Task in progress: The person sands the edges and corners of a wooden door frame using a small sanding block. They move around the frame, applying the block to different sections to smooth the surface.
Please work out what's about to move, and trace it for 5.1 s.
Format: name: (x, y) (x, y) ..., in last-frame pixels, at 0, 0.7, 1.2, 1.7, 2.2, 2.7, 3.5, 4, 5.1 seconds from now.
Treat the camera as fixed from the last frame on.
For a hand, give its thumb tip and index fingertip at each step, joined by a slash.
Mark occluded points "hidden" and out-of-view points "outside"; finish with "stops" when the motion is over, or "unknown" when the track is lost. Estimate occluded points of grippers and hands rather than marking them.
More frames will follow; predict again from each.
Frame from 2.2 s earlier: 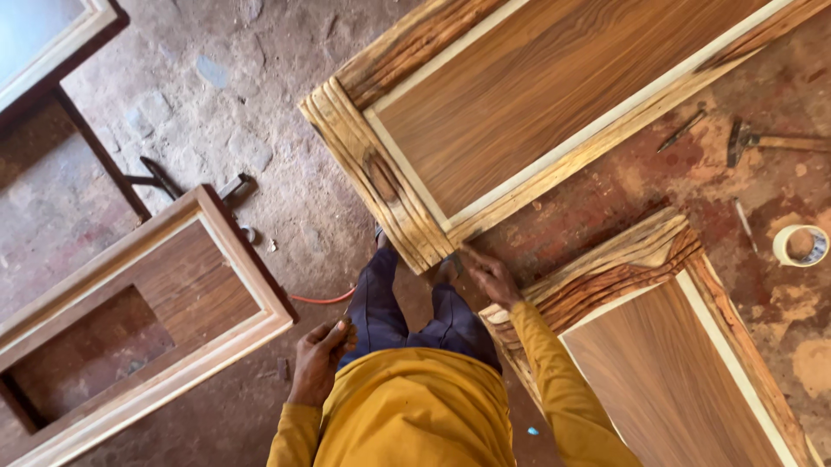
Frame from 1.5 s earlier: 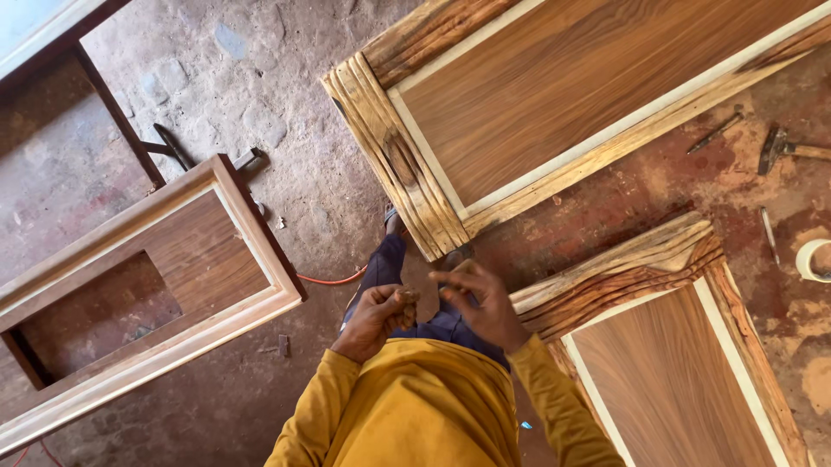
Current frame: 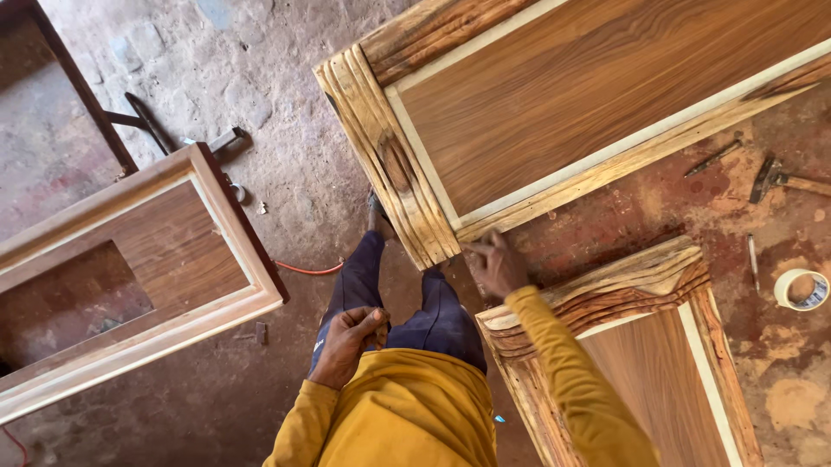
small brown lump of wood filler: (379, 324) (383, 326) (381, 326) (379, 327) (384, 326) (393, 331) (388, 325) (392, 315) (395, 225)
left hand: (379, 310)/(387, 318) (382, 313)/(388, 322) (381, 315)/(387, 323) (378, 315)/(384, 323) (385, 316)/(387, 324) (395, 319)/(395, 327) (389, 314)/(391, 322) (392, 306)/(396, 315) (397, 213)/(399, 230)
right hand: (477, 251)/(466, 238) (475, 256)/(461, 234) (486, 253)/(468, 235) (483, 269)/(476, 246) (454, 268)/(461, 249) (457, 275)/(468, 251) (461, 265)/(460, 245) (466, 248)/(463, 235) (478, 250)/(475, 245)

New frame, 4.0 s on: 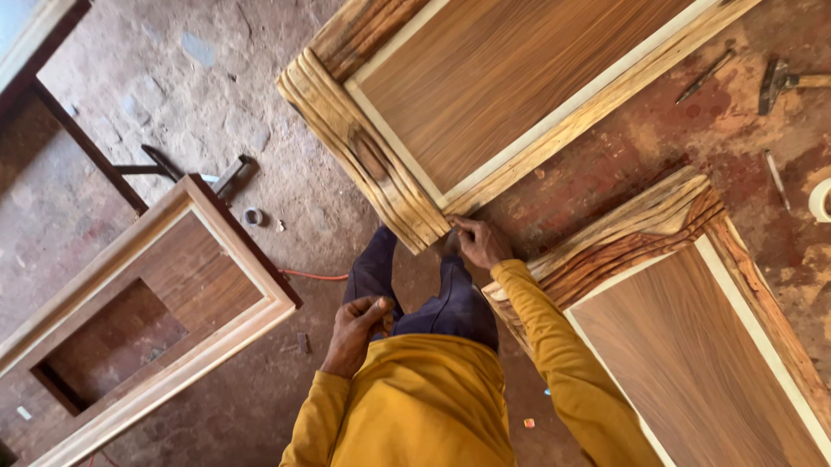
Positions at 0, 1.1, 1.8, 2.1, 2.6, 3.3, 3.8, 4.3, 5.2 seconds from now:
small brown lump of wood filler: (386, 313) (370, 226) (366, 194) (382, 198) (400, 230) (376, 272) (380, 284) (381, 283) (375, 276)
left hand: (383, 303)/(390, 313) (369, 213)/(375, 229) (366, 179)/(373, 196) (382, 185)/(392, 203) (399, 221)/(406, 234) (371, 261)/(379, 269) (374, 272)/(382, 280) (376, 272)/(384, 279) (371, 266)/(380, 272)
right hand: (458, 235)/(453, 224) (466, 235)/(464, 231) (455, 247)/(457, 238) (426, 205)/(424, 192) (411, 223)/(413, 218) (457, 224)/(454, 218) (468, 220)/(457, 218) (470, 233)/(453, 222) (459, 226)/(461, 210)

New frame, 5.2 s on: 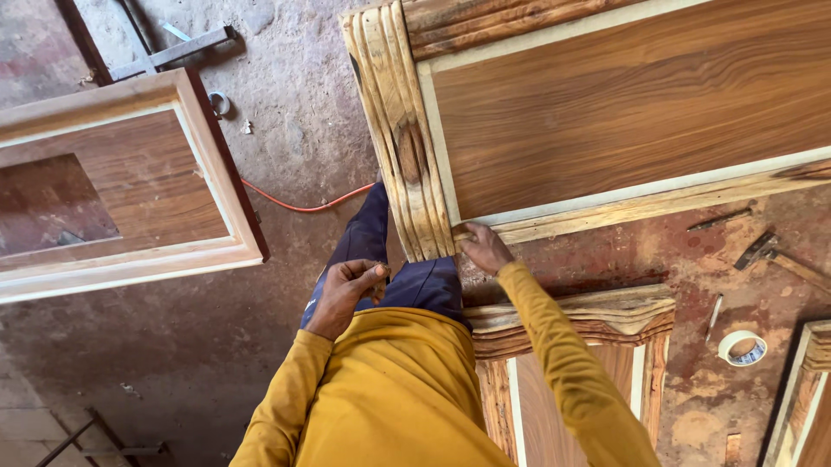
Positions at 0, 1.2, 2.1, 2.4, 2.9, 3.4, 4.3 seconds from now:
small brown lump of wood filler: (380, 279) (363, 268) (326, 230) (389, 223) (364, 201) (303, 26) outside
left hand: (381, 269)/(386, 275) (361, 256)/(368, 262) (324, 224)/(336, 226) (385, 220)/(381, 235) (360, 191)/(353, 207) (301, 4)/(311, 24) outside
right hand: (462, 239)/(468, 221) (479, 242)/(476, 233) (458, 233)/(452, 221) (398, 240)/(400, 220) (369, 214)/(378, 193) (433, 176)/(442, 158) (321, 146)/(345, 161)

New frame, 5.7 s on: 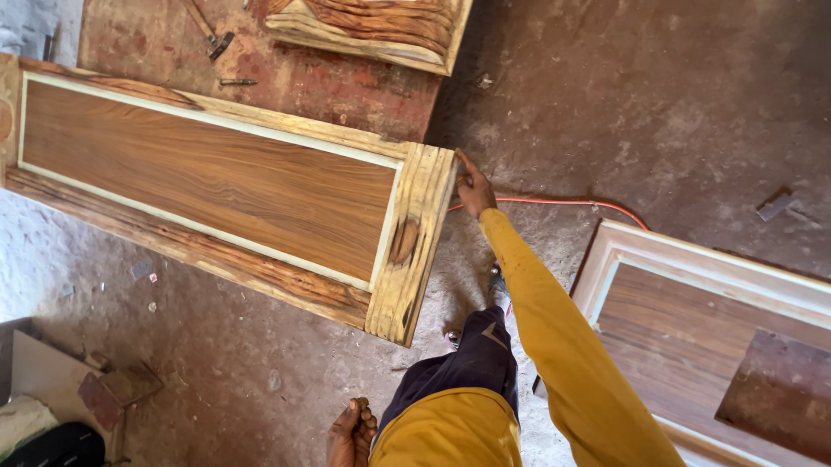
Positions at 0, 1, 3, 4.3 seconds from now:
small brown lump of wood filler: (361, 407) (350, 381) hidden (373, 382)
left hand: (354, 401)/(366, 402) (340, 374)/(354, 376) (428, 313)/(436, 318) (367, 379)/(378, 376)
right hand: (458, 177)/(459, 148) (462, 198)/(455, 177) (401, 396)/(399, 392) (467, 191)/(460, 161)

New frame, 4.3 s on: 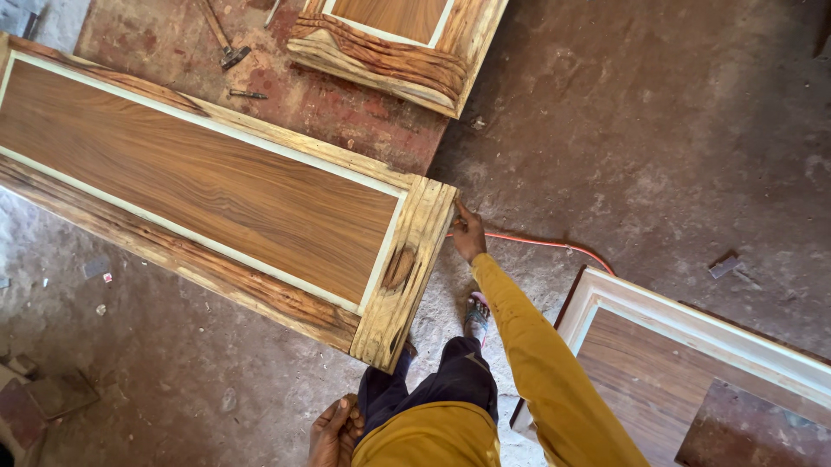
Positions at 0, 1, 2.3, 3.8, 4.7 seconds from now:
small brown lump of wood filler: (351, 403) (346, 425) (356, 445) (301, 453) (300, 384)
left hand: (345, 400)/(356, 398) (340, 422)/(350, 420) (350, 443)/(361, 440) (294, 451)/(308, 448) (299, 384)/(300, 392)
right hand: (457, 225)/(453, 197) (461, 215)/(458, 194) (448, 265)/(440, 254) (399, 381)/(400, 353) (301, 399)/(307, 378)

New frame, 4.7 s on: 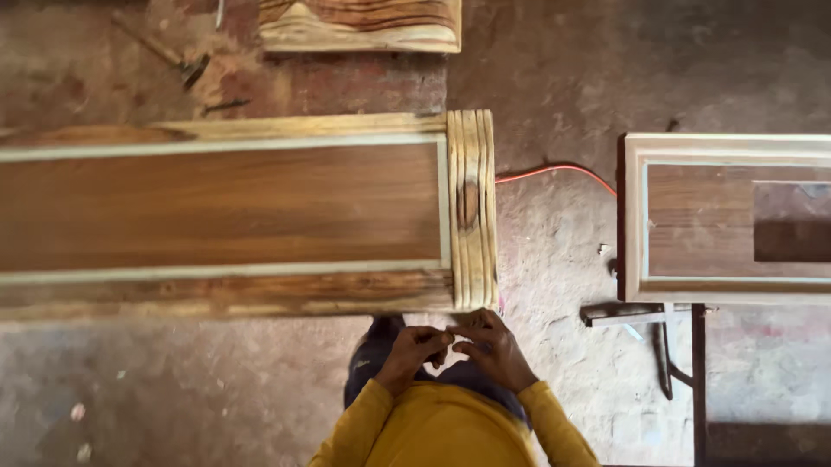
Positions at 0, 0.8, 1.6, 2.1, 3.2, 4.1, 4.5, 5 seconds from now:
small brown lump of wood filler: (448, 340) (409, 347) (402, 326) (405, 322) (415, 326) (438, 327) (438, 324) (428, 329)
left hand: (446, 341)/(447, 350) (416, 341)/(413, 352) (405, 320)/(401, 328) (410, 316)/(405, 324) (418, 320)/(413, 327) (439, 323)/(436, 330) (441, 318)/(437, 325) (430, 325)/(426, 331)
right hand: (460, 350)/(454, 329) (417, 352)/(423, 341) (479, 308)/(482, 307) (454, 325)/(477, 308) (484, 322)/(498, 301) (487, 332)/(489, 308) (491, 329)/(501, 308) (499, 324)/(503, 303)

